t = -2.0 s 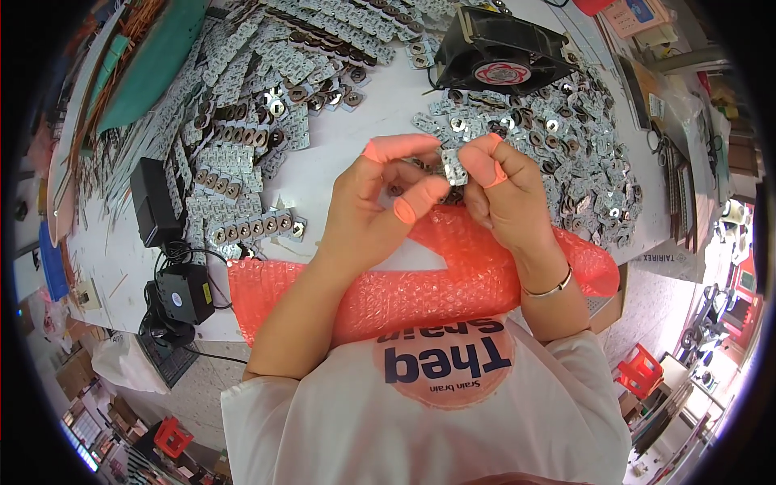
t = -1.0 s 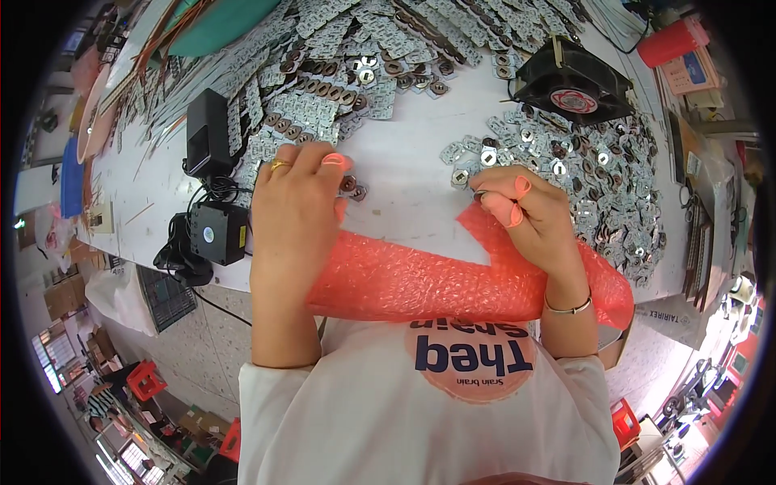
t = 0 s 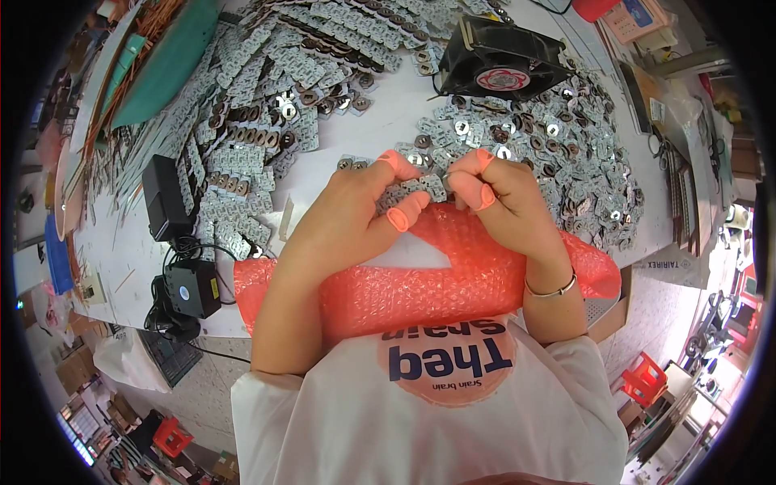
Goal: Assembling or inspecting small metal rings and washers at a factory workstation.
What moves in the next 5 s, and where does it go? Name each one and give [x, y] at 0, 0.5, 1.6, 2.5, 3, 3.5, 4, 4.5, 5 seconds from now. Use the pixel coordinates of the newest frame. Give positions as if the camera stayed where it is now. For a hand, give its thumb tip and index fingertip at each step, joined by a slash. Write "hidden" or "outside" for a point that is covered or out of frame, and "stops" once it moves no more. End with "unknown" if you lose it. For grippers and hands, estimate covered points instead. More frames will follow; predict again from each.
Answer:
strip of metal plates with rings: [415, 190] [421, 221] [446, 176] [443, 177] [426, 192] [433, 183] [451, 170] [467, 169] [436, 183]
left hand: [418, 200]/[409, 183] [430, 230]/[432, 224] [433, 188]/[437, 170] [445, 189]/[442, 166] [434, 202]/[424, 185] [438, 196]/[434, 176] [433, 180]/[436, 159] [443, 185]/[452, 161] [438, 192]/[432, 172]
right hand: [456, 180]/[456, 184] [462, 212]/[459, 225] [467, 165]/[470, 178] [493, 167]/[489, 168] [463, 195]/[462, 188] [476, 168]/[474, 181] [469, 164]/[470, 175] [487, 159]/[484, 166] [470, 187]/[464, 188]

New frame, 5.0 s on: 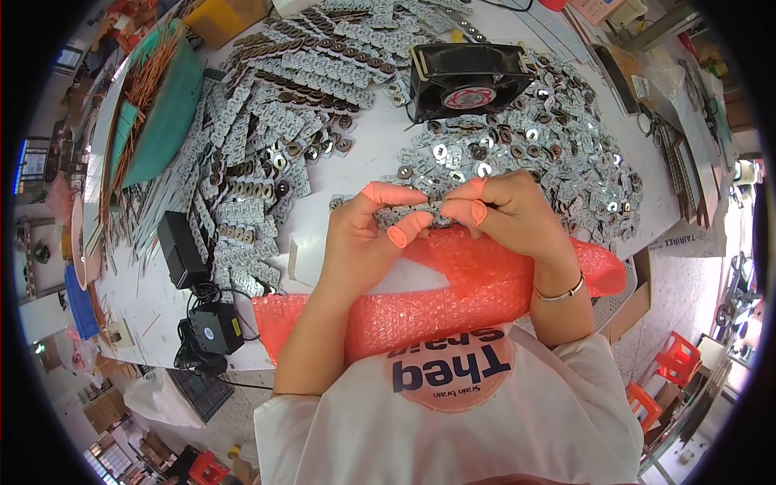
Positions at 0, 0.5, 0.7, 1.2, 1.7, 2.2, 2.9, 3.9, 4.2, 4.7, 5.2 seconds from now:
strip of metal plates with rings: [415, 215] [413, 212] [426, 206] [437, 197] [425, 209] [426, 207] [422, 213] [425, 215] [434, 212] [440, 203] [453, 204]
left hand: [424, 219]/[416, 201] [424, 219]/[421, 198] [418, 214]/[416, 196] [424, 212]/[422, 198] [434, 216]/[428, 194] [429, 215]/[421, 192] [425, 213]/[427, 199] [423, 229]/[418, 209] [418, 217]/[410, 197] [424, 214]/[423, 197] [438, 214]/[439, 200]
right hand: [453, 211]/[450, 212] [456, 194]/[456, 202] [454, 196]/[457, 205] [458, 187]/[460, 197] [461, 200]/[452, 203] [457, 188]/[458, 199] [460, 187]/[461, 197] [449, 213]/[454, 228] [441, 213]/[457, 218] [454, 199]/[463, 210] [462, 194]/[467, 208]

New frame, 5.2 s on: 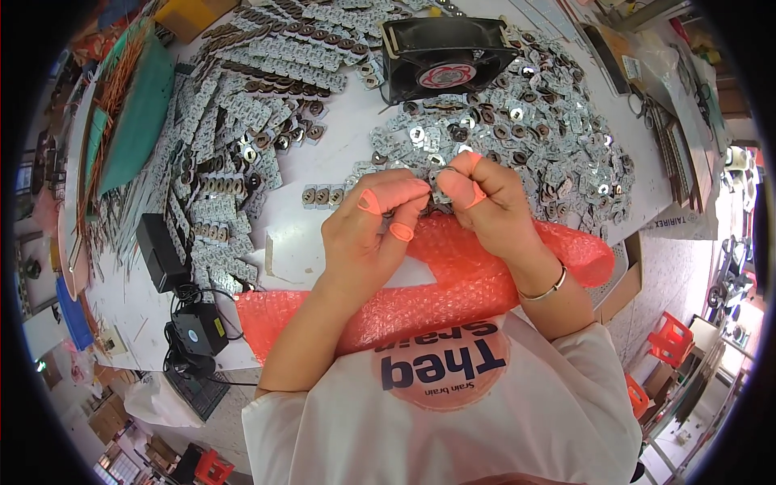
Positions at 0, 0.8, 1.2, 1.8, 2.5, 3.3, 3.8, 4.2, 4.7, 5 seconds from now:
red bubble wrap sheet: [430, 295] [430, 295] [430, 295] [430, 295] [430, 295] [485, 294] [482, 302] [433, 305] [461, 275] [461, 275]
long strip of metal plates with rings: hidden hidden hidden hidden hidden hidden hidden hidden [497, 139] [419, 137]
left hand: [417, 201]/[416, 186] [411, 202]/[415, 180] [412, 202]/[412, 176] [431, 212]/[417, 171] [503, 246]/[535, 184] [478, 312]/[503, 282] [472, 294]/[492, 262] [471, 191]/[505, 177] [471, 151]/[501, 129] [426, 141]/[434, 106]
right hand: [442, 179]/[448, 194] [436, 195]/[437, 203] [433, 185]/[436, 199] [503, 157]/[489, 170] [555, 212]/[548, 213] [543, 211]/[552, 203] [557, 225]/[565, 220] [508, 267]/[523, 262] [445, 240]/[453, 240] [444, 255]/[450, 252]

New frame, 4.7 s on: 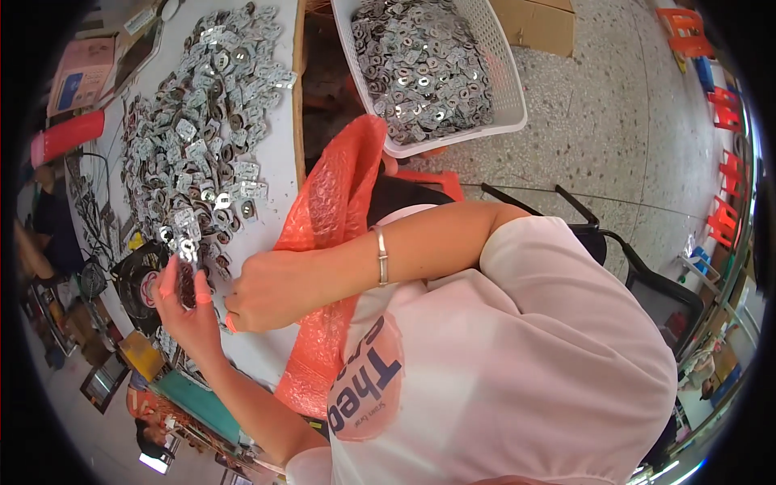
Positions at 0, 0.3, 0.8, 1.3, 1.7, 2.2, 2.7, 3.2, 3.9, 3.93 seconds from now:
red bubble wrap sheet: [325, 249] [325, 249] [325, 249] [325, 249] [325, 249] [330, 303] [307, 308] [288, 358] [275, 339] [276, 338]
long strip of metal plates with rings: [186, 249] [187, 321] [256, 331] [250, 323] [219, 336] [277, 297] [267, 291] [239, 334] [207, 361] [207, 368]
left hand: [195, 275]/[173, 258] [187, 320]/[171, 305] [258, 336]/[238, 321] [253, 324]/[238, 311] [220, 343]/[218, 329] [299, 308]/[261, 299] [275, 304]/[260, 301] [244, 336]/[233, 330] [216, 361]/[210, 353] [214, 368]/[207, 363]
right hand: [254, 314]/[259, 303] [262, 322]/[266, 311] [220, 280]/[222, 269] [142, 283]/[147, 273] [189, 325]/[198, 316] [170, 312]/[176, 308] [132, 381]/[142, 364] [195, 328]/[204, 322] [215, 340]/[221, 334] [224, 348]/[229, 342]

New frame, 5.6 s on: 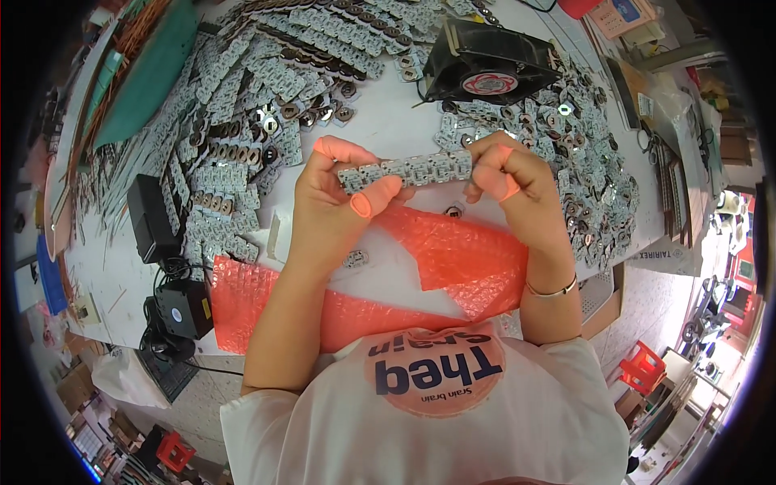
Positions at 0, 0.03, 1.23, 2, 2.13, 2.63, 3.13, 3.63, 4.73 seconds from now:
long strip of metal plates with rings: [406, 172] [404, 171] [416, 158] [426, 191] [432, 189] [424, 219] [430, 184] [443, 184] [424, 198]
left hand: [393, 181]/[369, 161] [393, 181]/[369, 162] [406, 164]/[403, 143] [415, 194]/[415, 178] [406, 198]/[404, 178] [430, 222]/[430, 218] [422, 190]/[426, 173] [431, 190]/[433, 172] [429, 203]/[423, 194]
right hand: [475, 174]/[483, 184] [476, 173]/[483, 183] [525, 118]/[524, 111] [476, 181]/[478, 184] [466, 187]/[463, 180] [475, 197]/[472, 213] [457, 178]/[460, 183] [466, 170]/[469, 183] [474, 192]/[474, 189]

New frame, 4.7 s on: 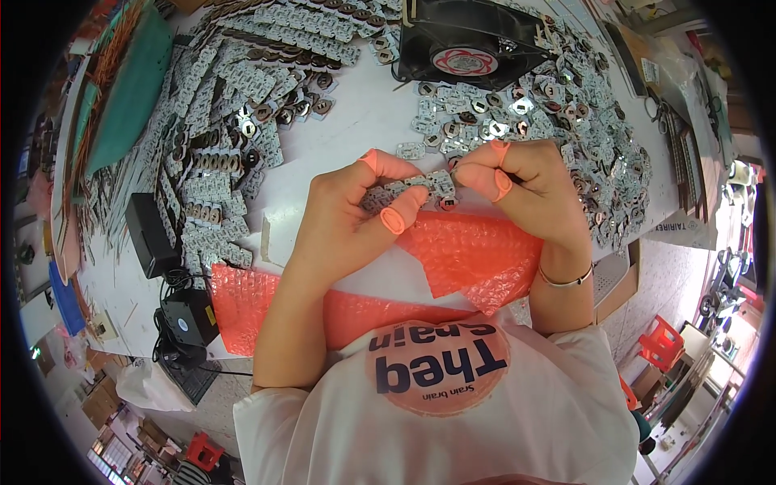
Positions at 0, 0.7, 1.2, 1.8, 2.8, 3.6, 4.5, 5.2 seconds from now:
long strip of metal plates with rings: [410, 190] [517, 151] [514, 145] [422, 194] [419, 156] [401, 186] [394, 191] [400, 168]
left hand: [416, 195]/[410, 186] [312, 376]/[315, 380] [268, 297]/[267, 284] [422, 210]/[418, 185] [414, 171]/[412, 147] [416, 198]/[413, 173] [411, 181]/[409, 160] [409, 173]/[401, 147]
right hand: [464, 179]/[464, 175] [534, 117]/[497, 157] [526, 108]/[503, 158] [472, 156]/[459, 161] [457, 151]/[453, 154] [461, 174]/[453, 185] [453, 154]/[456, 170] [469, 155]/[467, 161]

